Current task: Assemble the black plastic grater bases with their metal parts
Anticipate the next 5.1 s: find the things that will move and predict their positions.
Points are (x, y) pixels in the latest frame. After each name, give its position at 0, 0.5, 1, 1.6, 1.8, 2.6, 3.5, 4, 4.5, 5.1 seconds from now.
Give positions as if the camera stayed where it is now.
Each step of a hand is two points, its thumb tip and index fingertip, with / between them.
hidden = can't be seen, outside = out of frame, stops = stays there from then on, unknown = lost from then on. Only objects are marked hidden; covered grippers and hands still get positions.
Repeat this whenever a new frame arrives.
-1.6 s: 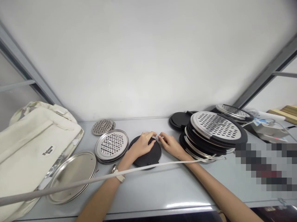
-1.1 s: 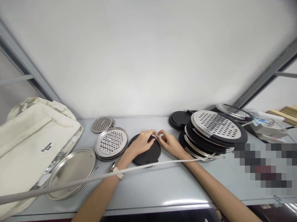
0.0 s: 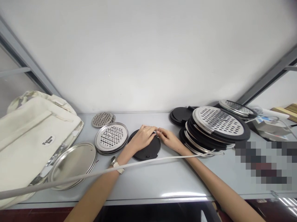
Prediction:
left hand: (155, 134)/(159, 132) (156, 136)/(159, 132) stops
right hand: (157, 132)/(159, 137) (157, 132)/(154, 134) (156, 134)/(156, 139) (157, 137)/(159, 142) (158, 138)/(160, 142) (157, 138)/(158, 141) (157, 137)/(160, 141) stops

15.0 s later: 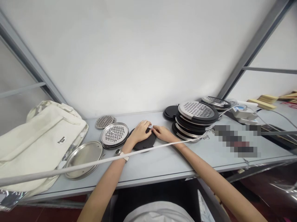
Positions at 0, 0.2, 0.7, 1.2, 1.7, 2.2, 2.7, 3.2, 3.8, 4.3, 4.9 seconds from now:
left hand: (150, 130)/(152, 127) (151, 130)/(153, 128) (149, 131)/(152, 128) (150, 131)/(152, 128) (151, 130)/(154, 126) (150, 131)/(152, 119) (149, 131)/(152, 119) (150, 131)/(152, 120) (150, 131)/(153, 121) (150, 130)/(154, 127) (150, 130)/(154, 125)

